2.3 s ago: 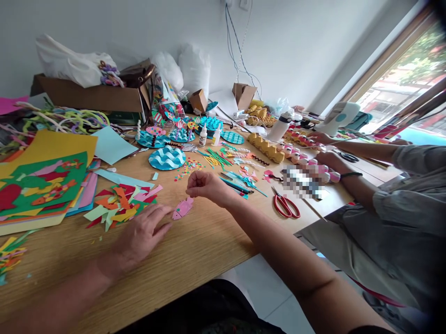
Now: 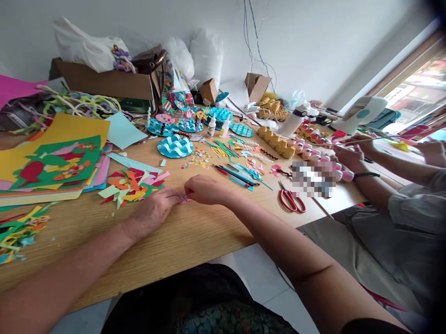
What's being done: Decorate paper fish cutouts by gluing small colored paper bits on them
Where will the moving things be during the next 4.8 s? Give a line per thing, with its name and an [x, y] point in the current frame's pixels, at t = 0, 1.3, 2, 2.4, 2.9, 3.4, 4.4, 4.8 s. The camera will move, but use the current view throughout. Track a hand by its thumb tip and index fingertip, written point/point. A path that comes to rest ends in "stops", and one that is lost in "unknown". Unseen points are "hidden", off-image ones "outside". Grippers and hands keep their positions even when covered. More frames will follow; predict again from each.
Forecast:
tiny teal paper bit: hidden hidden hidden hidden hidden hidden [184, 157] [182, 169]
left hand: [175, 200]/[186, 202] [176, 201]/[187, 203] [175, 201]/[185, 202] [175, 202]/[185, 201] [173, 202]/[184, 205] [172, 201]/[185, 203] [173, 192]/[180, 192] [183, 172]/[183, 168]
right hand: [191, 195]/[187, 197] [189, 196]/[188, 195] [190, 195]/[185, 198] [190, 193]/[186, 196] [197, 176]/[192, 180] [188, 162]/[184, 164] [184, 158]/[186, 160] [182, 167]/[185, 171]

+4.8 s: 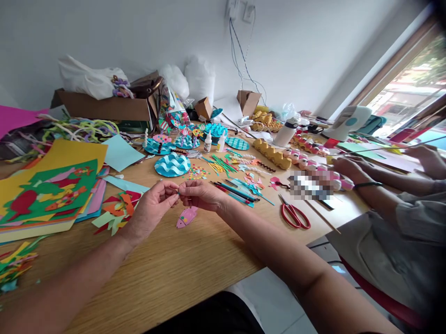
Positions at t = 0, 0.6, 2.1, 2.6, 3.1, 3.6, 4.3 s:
tiny teal paper bit: [178, 192] [178, 201] [176, 201] [179, 203] [191, 212] [187, 218] [187, 219]
left hand: [179, 196]/[179, 191] [182, 203]/[180, 199] [179, 203]/[177, 201] [181, 206]/[180, 206] [174, 214]/[181, 215] [170, 226]/[184, 228] [169, 227]/[186, 228]
right hand: [178, 191]/[181, 194] [176, 205]/[180, 204] [182, 198]/[180, 201] [183, 204]/[182, 206] [195, 215]/[192, 217] [192, 221]/[190, 225] [192, 220]/[191, 225]

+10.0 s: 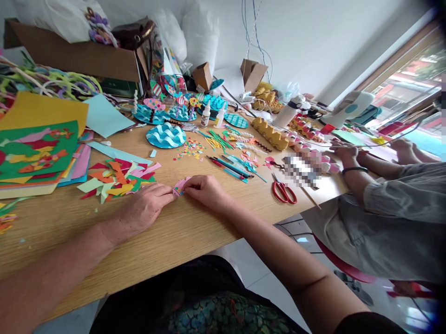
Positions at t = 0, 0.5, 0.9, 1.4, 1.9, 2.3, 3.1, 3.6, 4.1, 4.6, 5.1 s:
tiny yellow paper bit: hidden hidden hidden hidden hidden hidden hidden hidden hidden [195, 152] [190, 164]
left hand: [163, 197]/[177, 198] [163, 198]/[177, 199] [162, 198]/[177, 200] [162, 198]/[177, 200] [164, 198]/[177, 198] [162, 199]/[177, 199] [163, 198]/[178, 197] [158, 198]/[178, 197] [157, 197]/[176, 197] [156, 195]/[174, 196] [179, 176]/[181, 174]
right hand: [188, 190]/[181, 194] [186, 191]/[179, 195] [186, 191]/[179, 195] [188, 189]/[182, 193] [187, 192]/[180, 195] [186, 191]/[180, 195] [188, 186]/[183, 189] [210, 158]/[206, 160] [199, 157]/[195, 157] [200, 156]/[197, 157] [189, 164]/[193, 165]

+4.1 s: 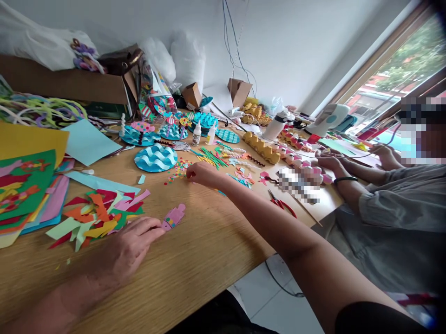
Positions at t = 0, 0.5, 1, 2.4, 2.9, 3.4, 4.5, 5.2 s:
tiny yellow paper bit: hidden [188, 173] [181, 195] [179, 208] [174, 218] stops
left hand: [145, 234]/[167, 231] [144, 233]/[164, 230] [169, 210]/[172, 205] [170, 210]/[171, 213] [162, 225]/[168, 228] stops
right hand: [192, 179]/[188, 179] [193, 178]/[190, 178] [180, 195]/[185, 194] [184, 207]/[183, 211] [180, 219]/[179, 223] stops

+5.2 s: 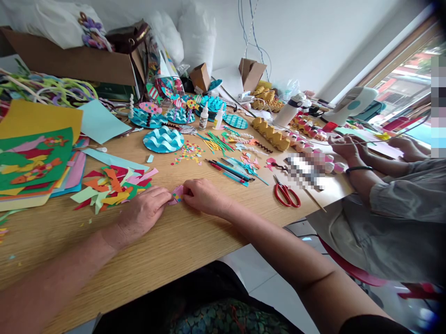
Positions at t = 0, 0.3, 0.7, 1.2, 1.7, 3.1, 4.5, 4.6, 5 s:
tiny red paper bit: hidden hidden hidden hidden hidden hidden [171, 156] [170, 161] [161, 183]
left hand: [167, 199]/[173, 204] [168, 199]/[173, 204] [165, 200]/[174, 205] [166, 201]/[174, 205] [166, 201]/[174, 205] [161, 202]/[176, 204] [163, 199]/[174, 201] [161, 192]/[167, 191] [162, 186]/[165, 185]
right hand: [185, 196]/[185, 198] [188, 194]/[185, 194] [187, 195]/[182, 198] [185, 194]/[181, 197] [185, 195]/[181, 198] [185, 194]/[181, 198] [177, 163]/[175, 164] [172, 161]/[172, 163] [163, 183]/[165, 183]

